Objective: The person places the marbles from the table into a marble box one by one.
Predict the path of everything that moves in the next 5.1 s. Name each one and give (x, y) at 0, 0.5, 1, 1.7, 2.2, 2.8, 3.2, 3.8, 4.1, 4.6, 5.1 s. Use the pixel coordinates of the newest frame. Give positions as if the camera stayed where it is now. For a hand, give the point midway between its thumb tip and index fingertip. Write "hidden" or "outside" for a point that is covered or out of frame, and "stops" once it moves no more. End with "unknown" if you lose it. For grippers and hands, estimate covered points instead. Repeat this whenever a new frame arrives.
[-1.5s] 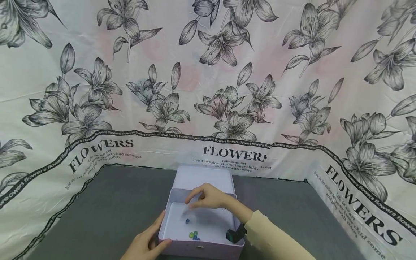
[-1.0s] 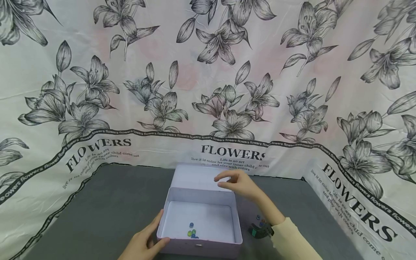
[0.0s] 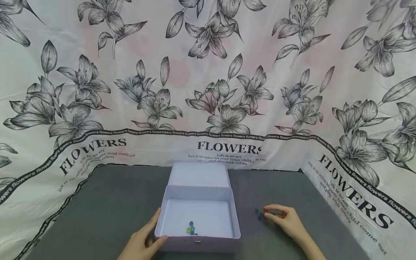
blue glass marble: (261, 214) (261, 214) (261, 214) (260, 213) (261, 203) (253, 174) (239, 171) (205, 162) (195, 165) (186, 182) (180, 200)
right hand: (267, 210) (266, 214) (268, 214) (266, 215) (265, 202) (256, 173) (241, 170) (211, 163) (201, 166) (191, 182) (186, 199)

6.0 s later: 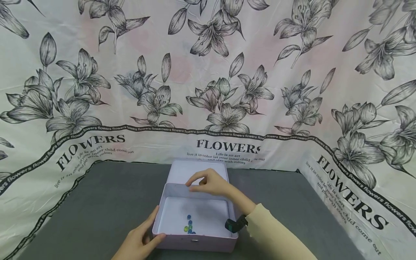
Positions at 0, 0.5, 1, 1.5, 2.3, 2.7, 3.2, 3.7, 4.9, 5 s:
red glass marble: (259, 213) (259, 213) (259, 213) (259, 213) (260, 211) (259, 211) (259, 209) (258, 186) (207, 161) (203, 160)
right hand: (192, 188) (221, 188) (252, 197) (262, 210) (262, 210) (261, 211) (262, 208) (260, 186) (211, 160) (206, 160)

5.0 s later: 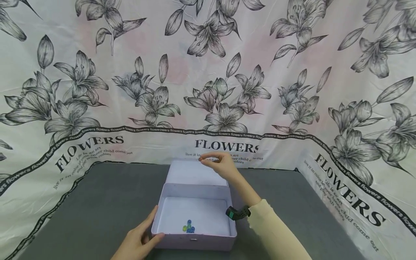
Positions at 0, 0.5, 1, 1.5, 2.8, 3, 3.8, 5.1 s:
red glass marble: (200, 160) (183, 177) (178, 192) (176, 204) (192, 220) stops
blue glass marble: (253, 209) (253, 209) (253, 209) (253, 209) (253, 209) (253, 209) (253, 209) (253, 199)
right hand: (204, 159) (187, 177) (182, 192) (180, 204) (227, 170) (247, 170) (255, 203) (256, 198)

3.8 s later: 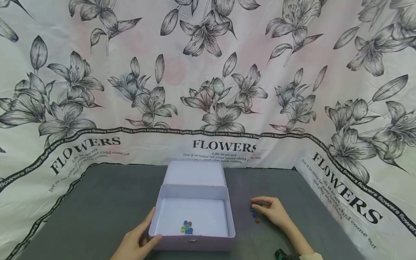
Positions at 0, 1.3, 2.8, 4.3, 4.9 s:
blue glass marble: (252, 209) (251, 198) (202, 162) (176, 195) (175, 209)
right hand: (253, 203) (254, 198) (207, 162) (180, 194) (180, 207)

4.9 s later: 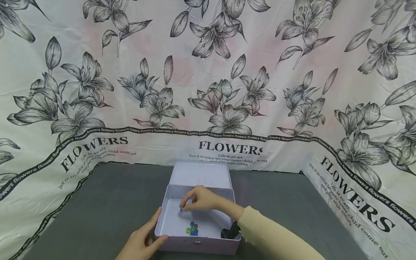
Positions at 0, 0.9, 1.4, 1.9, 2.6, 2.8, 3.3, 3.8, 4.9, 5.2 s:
blue glass marble: (181, 209) (189, 227) stops
red glass marble: (264, 224) (264, 224) (264, 224) (264, 224) (264, 224) (264, 224) (263, 223) (263, 223) (264, 180) (251, 177)
right hand: (186, 207) (207, 186) (240, 194) (264, 211) (268, 218) (267, 220) (267, 222) (265, 222) (266, 179) (253, 176)

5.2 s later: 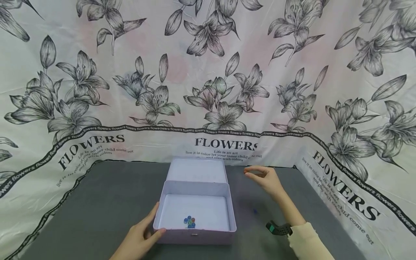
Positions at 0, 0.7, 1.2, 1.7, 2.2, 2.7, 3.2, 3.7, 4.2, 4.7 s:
red glass marble: (245, 172) (206, 161) (191, 169) (186, 183) (181, 197) (184, 217) stops
right hand: (247, 171) (210, 161) (196, 169) (189, 183) (185, 197) (186, 196) (197, 176) (223, 175) (251, 181) (256, 199)

